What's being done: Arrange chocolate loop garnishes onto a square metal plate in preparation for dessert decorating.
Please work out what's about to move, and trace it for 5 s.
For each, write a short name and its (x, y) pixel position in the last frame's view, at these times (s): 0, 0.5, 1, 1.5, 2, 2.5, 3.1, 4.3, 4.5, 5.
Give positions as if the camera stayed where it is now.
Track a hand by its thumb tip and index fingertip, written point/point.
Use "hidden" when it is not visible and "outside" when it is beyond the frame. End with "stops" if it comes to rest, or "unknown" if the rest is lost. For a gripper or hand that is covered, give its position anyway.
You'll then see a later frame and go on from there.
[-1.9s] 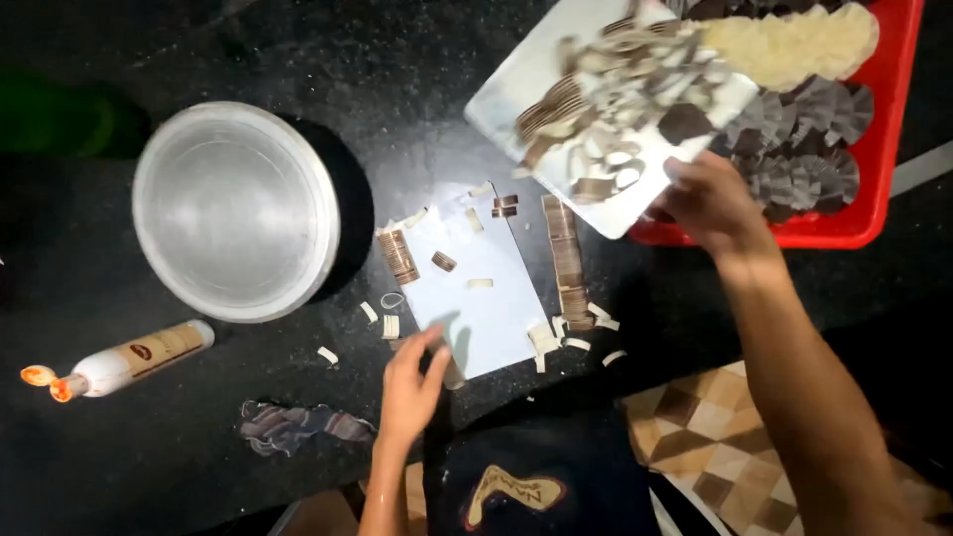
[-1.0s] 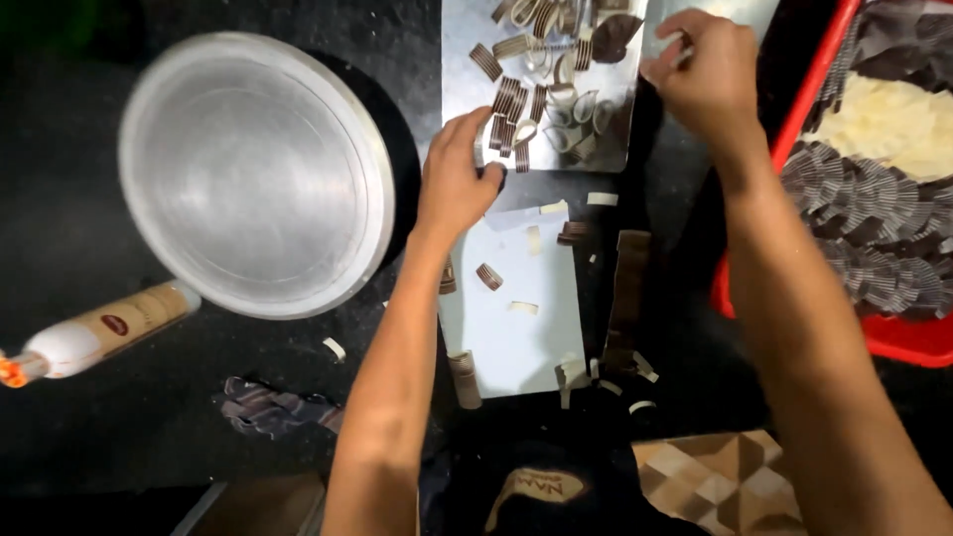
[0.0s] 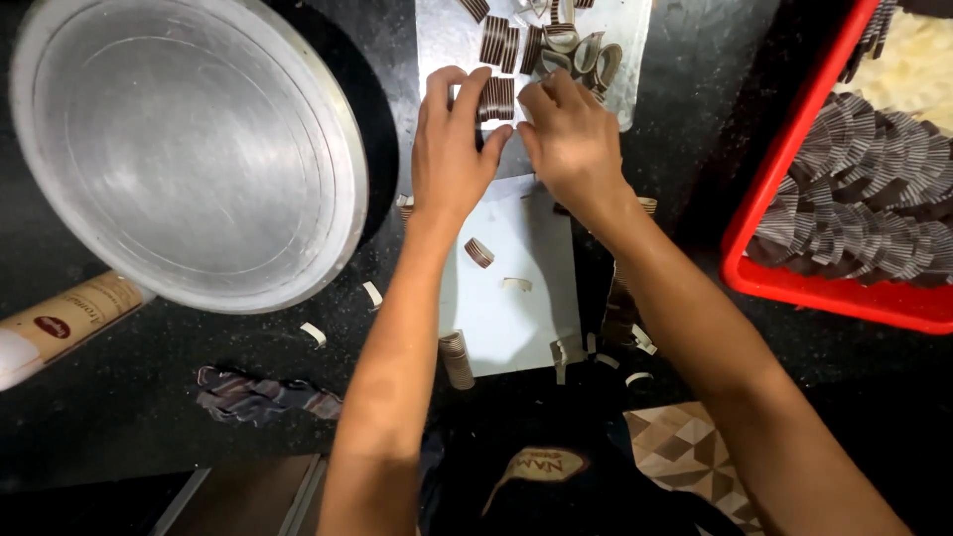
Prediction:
striped chocolate loop: (499, 100) (493, 98) (503, 96) (466, 97) stops
striped chocolate loop: (497, 42) (497, 42) (497, 42) (497, 42) (497, 42) hidden hidden (523, 109) (518, 110) (499, 111)
left hand: (505, 129)/(483, 69) (499, 125)/(480, 55) (483, 126)/(467, 39) (440, 137)/(401, 57) (449, 135)/(427, 70) (542, 74)/(519, 6) (531, 98)/(564, 22) (524, 170)/(494, 131) (505, 154)/(489, 114) (496, 136)/(489, 127)
right hand: (521, 129)/(527, 102) (519, 100)/(526, 75) (538, 109)/(528, 87) (498, 116)/(484, 93) (510, 114)/(505, 85) (563, 125)/(568, 90) (600, 103)/(612, 86) (539, 132)/(537, 94) (530, 142)/(532, 100) (521, 138)/(521, 107)

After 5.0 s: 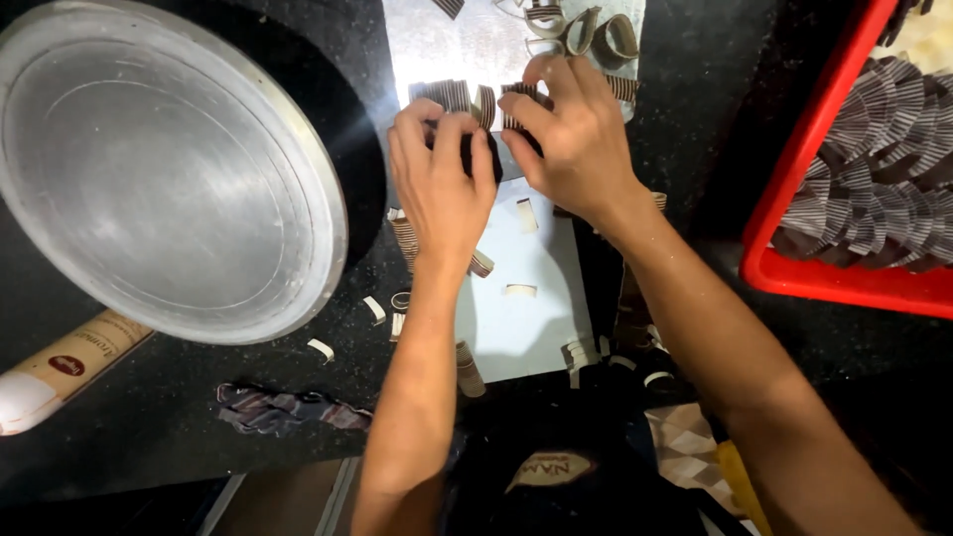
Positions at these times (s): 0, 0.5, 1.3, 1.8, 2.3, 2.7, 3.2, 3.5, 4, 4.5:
striped chocolate loop: (622, 89) (622, 89) (631, 88) (636, 87) (644, 95) (638, 91) (591, 79) (582, 77) (574, 86) (574, 86)
wide striped chocolate loop: (619, 37) (619, 37) (619, 37) (619, 37) (619, 37) (619, 37) (619, 37) (619, 37) (625, 35) (612, 86)
left hand: (481, 135)/(473, 126) (459, 143)/(427, 76) (496, 128)/(477, 56) (548, 117)/(546, 58) (586, 98)/(592, 75) (596, 111)/(586, 75) (569, 76)/(563, 31) (564, 31)/(546, 15) (548, 26)/(547, 8) (545, 24)/outside
right hand: (509, 135)/(504, 103) (493, 127)/(479, 88) (544, 133)/(540, 83) (625, 95)/(635, 74) (629, 109)/(651, 85) (627, 106)/(648, 81) (597, 92)/(606, 60) (597, 86)/(604, 65) (639, 36)/outside (615, 100)/(647, 70)

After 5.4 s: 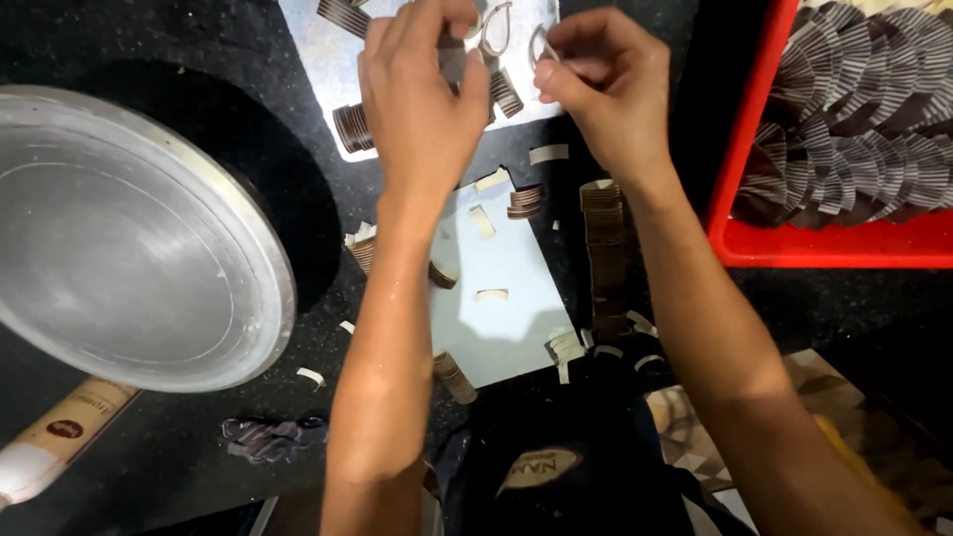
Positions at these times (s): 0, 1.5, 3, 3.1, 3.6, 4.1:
teardrop chocolate loop: (496, 28) (526, 74) (518, 90) (527, 87) (537, 83) (513, 91)
left hand: (477, 46)/(466, 18) (530, 107)/(502, 60) (517, 117)/(511, 68) (522, 114)/(516, 65) (517, 113)/(521, 82) (511, 118)/(499, 82)
right hand: (538, 69)/(553, 36) (550, 61)/(548, 43) (543, 96)/(537, 89) (548, 100)/(539, 85) (544, 88)/(537, 60) (537, 93)/(527, 63)

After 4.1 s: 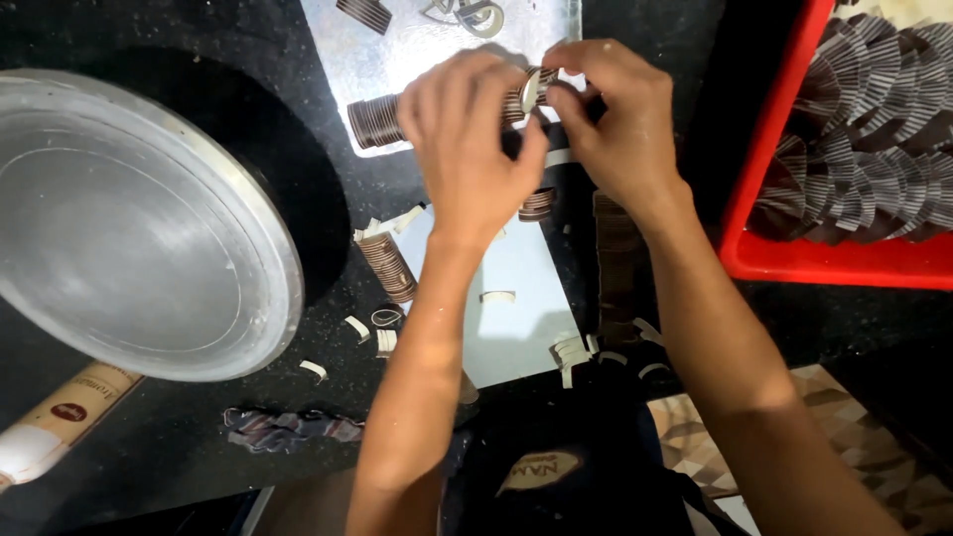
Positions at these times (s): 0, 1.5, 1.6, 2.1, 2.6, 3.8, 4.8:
striped chocolate loop: hidden outside outside outside hidden (508, 12) hidden
teardrop chocolate loop: hidden outside outside outside outside outside (321, 48)
left hand: (533, 117)/(524, 80) (376, 65)/(340, 34) (356, 65)/(354, 39) (409, 52)/(379, 23) (423, 49)/(405, 9) (437, 128)/(430, 98) (309, 53)/(307, 50)
right hand: (561, 93)/(554, 62) (518, 3)/outside (520, 7)/outside (494, 19)/(523, 12) (480, 23)/(489, 18) (510, 121)/(493, 99) outside

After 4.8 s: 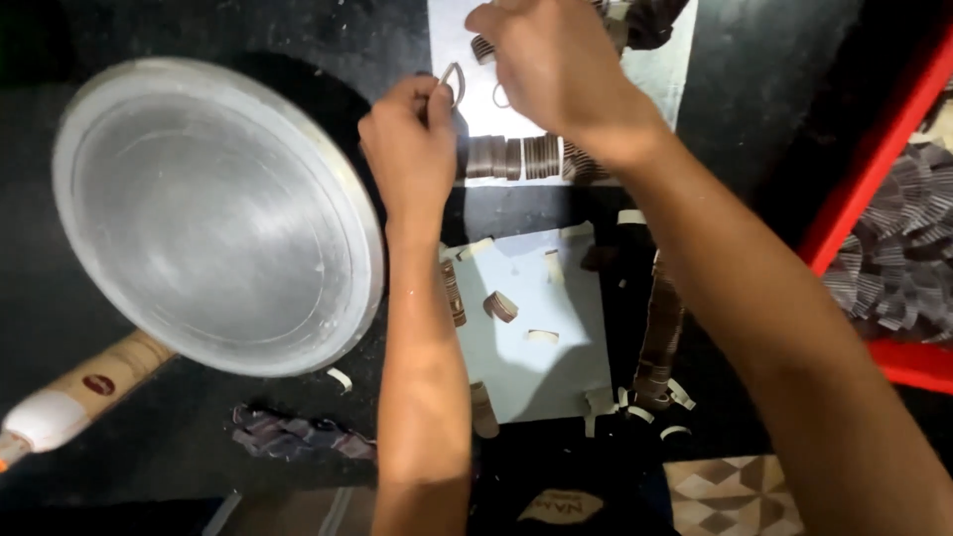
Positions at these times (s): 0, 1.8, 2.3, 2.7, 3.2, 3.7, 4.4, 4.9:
striped chocolate loop: (484, 48) (450, 73) (450, 117) hidden hidden hidden hidden hidden
left hand: (439, 87)/(435, 83) (472, 86)/(427, 55) (465, 119)/(427, 84) (474, 73)/(475, 41) (477, 125)/(463, 81) (470, 134)/(458, 90) (461, 152)/(465, 103) (476, 151)/(471, 97)
right hand: (512, 52)/(481, 34) (457, 16)/outside (487, 64)/(497, 65) (550, 138)/(547, 134) (517, 84)/(485, 75) (511, 119)/(494, 94) (506, 123)/(504, 102) (510, 131)/(504, 108)

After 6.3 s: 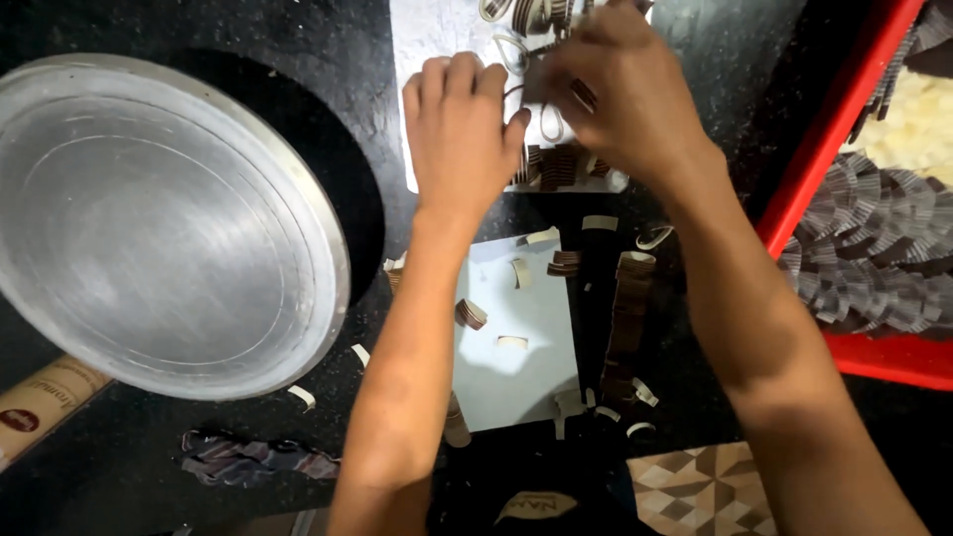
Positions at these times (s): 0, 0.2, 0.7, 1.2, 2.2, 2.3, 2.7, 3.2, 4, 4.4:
thin white chocolate loop: (511, 52) (511, 52) (511, 52) (511, 52) (511, 52) (511, 52) (511, 52) (508, 48) (493, 62) (501, 38)
left hand: (520, 115)/(500, 85) (513, 107)/(498, 84) (520, 94)/(491, 90) (488, 110)/(496, 62) (502, 115)/(512, 78) (500, 112)/(509, 77) (503, 72)/(510, 30) (509, 65)/(494, 36) (482, 67)/(486, 42) (485, 49)/(493, 37)
right hand: (557, 98)/(551, 92) (552, 128)/(560, 119) (539, 112)/(545, 104) (524, 112)/(528, 111) (529, 122)/(534, 103) (552, 99)/(553, 86) (583, 84)/(593, 65) (584, 103)/(598, 83) (557, 52)/(556, 21) (600, 49)/(601, 38)

